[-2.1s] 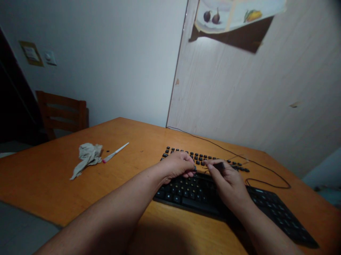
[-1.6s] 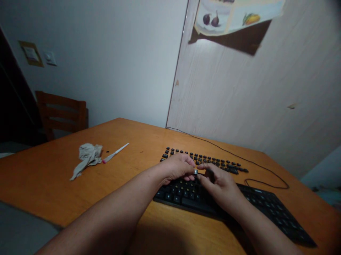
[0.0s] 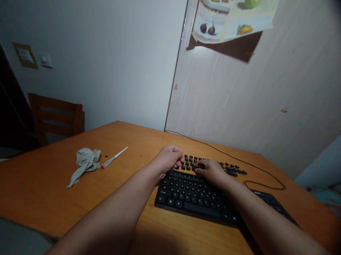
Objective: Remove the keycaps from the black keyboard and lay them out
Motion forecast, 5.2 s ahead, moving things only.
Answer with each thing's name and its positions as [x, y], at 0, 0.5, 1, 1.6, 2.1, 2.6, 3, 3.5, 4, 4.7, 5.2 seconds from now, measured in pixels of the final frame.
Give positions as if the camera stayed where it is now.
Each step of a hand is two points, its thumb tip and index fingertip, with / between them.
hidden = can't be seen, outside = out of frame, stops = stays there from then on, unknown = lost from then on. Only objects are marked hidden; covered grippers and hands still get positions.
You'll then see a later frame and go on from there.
wire keycap puller with black handle: [202, 166] [202, 166] [211, 157] [223, 175] [215, 181] [212, 184] [211, 182] [212, 180] [221, 171] [218, 176] [214, 179]
black keycap: hidden hidden hidden hidden hidden hidden hidden hidden [208, 184] [199, 175] [200, 176]
left hand: [183, 156]/[183, 156] [183, 158]/[183, 157] [184, 160]/[184, 158] [193, 176]/[194, 176] [192, 177]/[194, 178] [192, 178]/[195, 180] [196, 189]/[197, 186] [195, 199]/[197, 195] [195, 190]/[199, 192] [199, 174]/[200, 173] [199, 177]/[200, 172]
right hand: [198, 171]/[196, 170] [197, 171]/[196, 170] [207, 157]/[205, 166] [213, 177]/[212, 178] [207, 186]/[207, 187] [205, 191]/[204, 193] [204, 189]/[203, 191] [204, 185]/[203, 189] [214, 174]/[212, 179] [210, 175]/[207, 173] [205, 180]/[201, 172]

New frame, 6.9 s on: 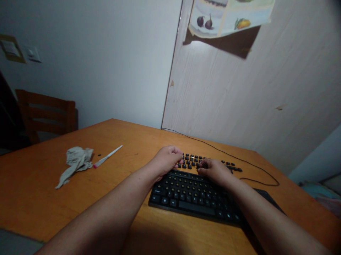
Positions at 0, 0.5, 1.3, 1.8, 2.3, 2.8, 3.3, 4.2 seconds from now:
black keycap: [198, 166] [193, 164] [190, 162] [191, 163] [190, 164] [190, 165] [199, 166] [195, 166]
left hand: [183, 158]/[183, 157] [185, 164]/[187, 161] [188, 163]/[188, 162] [189, 162]/[188, 162] [189, 163]/[190, 166] [189, 166]/[191, 167] [186, 163]/[187, 164] [189, 166]/[190, 164]
right hand: [201, 171]/[201, 170] [196, 165]/[198, 166] [193, 164]/[192, 161] [191, 166]/[191, 164] [193, 167]/[191, 165] [193, 168]/[188, 164] [199, 166]/[200, 168] [197, 168]/[199, 174]

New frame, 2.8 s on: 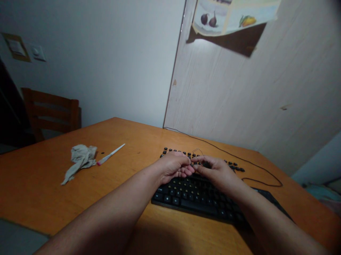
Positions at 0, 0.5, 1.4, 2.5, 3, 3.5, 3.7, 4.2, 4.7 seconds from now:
wire keycap puller with black handle: [206, 164] [211, 163] [212, 165] [215, 167] [214, 170] [210, 173] [213, 170] [212, 168] [209, 172]
black keycap: [192, 164] [201, 165] [197, 165] [201, 166] [197, 165] [197, 171] [200, 169] [197, 169] [196, 169]
left hand: [191, 165]/[193, 166] [189, 162]/[189, 163] [191, 165]/[193, 163] [199, 166]/[203, 163] [197, 168]/[197, 161] [196, 173]/[196, 161] [195, 169]/[194, 158] [197, 170]/[197, 168] [195, 167]/[195, 166]
right hand: [195, 167]/[191, 163] [202, 165]/[202, 168] [200, 167]/[201, 173] [203, 165]/[203, 173] [202, 170]/[201, 163] [203, 176]/[196, 171] [205, 173]/[201, 173] [201, 169]/[200, 170] [202, 173]/[198, 170]

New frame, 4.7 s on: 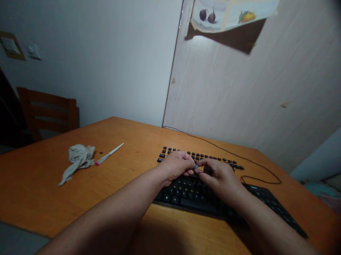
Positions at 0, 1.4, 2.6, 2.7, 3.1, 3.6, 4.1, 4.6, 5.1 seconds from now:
wire keycap puller with black handle: [208, 170] [204, 164] [253, 171] [249, 172] [247, 173] [253, 177] [253, 166] [230, 182] [220, 189]
left hand: [194, 165]/[194, 165] [181, 148]/[180, 149] [186, 154]/[181, 157] [186, 158]/[181, 162] [185, 169]/[183, 171] [187, 172]/[184, 175] stops
right hand: [201, 172]/[197, 168] [199, 169]/[198, 168] [245, 173]/[245, 177] [243, 176]/[243, 178] [241, 178]/[242, 181] [245, 181]/[248, 184] [253, 157]/[242, 169] [227, 187]/[219, 189] [216, 193]/[210, 196]

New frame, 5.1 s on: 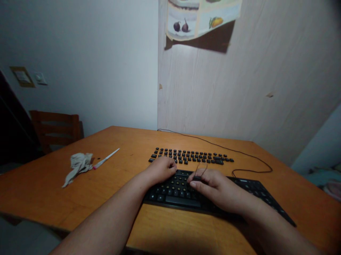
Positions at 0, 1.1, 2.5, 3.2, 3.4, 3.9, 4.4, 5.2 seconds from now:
wire keycap puller with black handle: [197, 179] [199, 176] [199, 177] [208, 168] [212, 165] [207, 167] [213, 166] [205, 172]
black keycap: hidden hidden hidden [196, 184] [199, 180] [193, 176] [190, 172] [189, 170]
left hand: [175, 169]/[174, 173] [176, 170]/[175, 173] [176, 169]/[176, 172] [176, 170]/[177, 172] [183, 168]/[185, 168] [194, 177]/[196, 173] [190, 174]/[191, 169] [188, 175]/[190, 163]
right hand: [193, 183]/[189, 187] [188, 180]/[194, 182] [190, 181]/[193, 180] [198, 170]/[202, 170] [200, 166]/[204, 167] [196, 167]/[198, 168] [202, 162]/[200, 169] [196, 172]/[195, 168]

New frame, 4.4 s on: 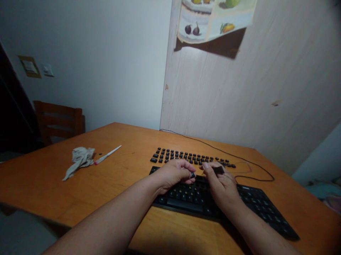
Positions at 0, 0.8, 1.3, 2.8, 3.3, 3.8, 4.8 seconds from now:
wire keycap puller with black handle: [217, 170] [208, 176] [205, 176] [220, 164] [220, 167] [220, 164] [201, 163]
black keycap: [192, 175] [192, 172] [192, 172] [205, 163] [206, 166] [206, 164] [193, 165]
right hand: [207, 166]/[203, 172] [199, 176]/[198, 171] [195, 177]/[194, 174] [206, 166]/[208, 165] [206, 167]/[209, 166] [206, 166]/[208, 164] [197, 169]/[197, 167]

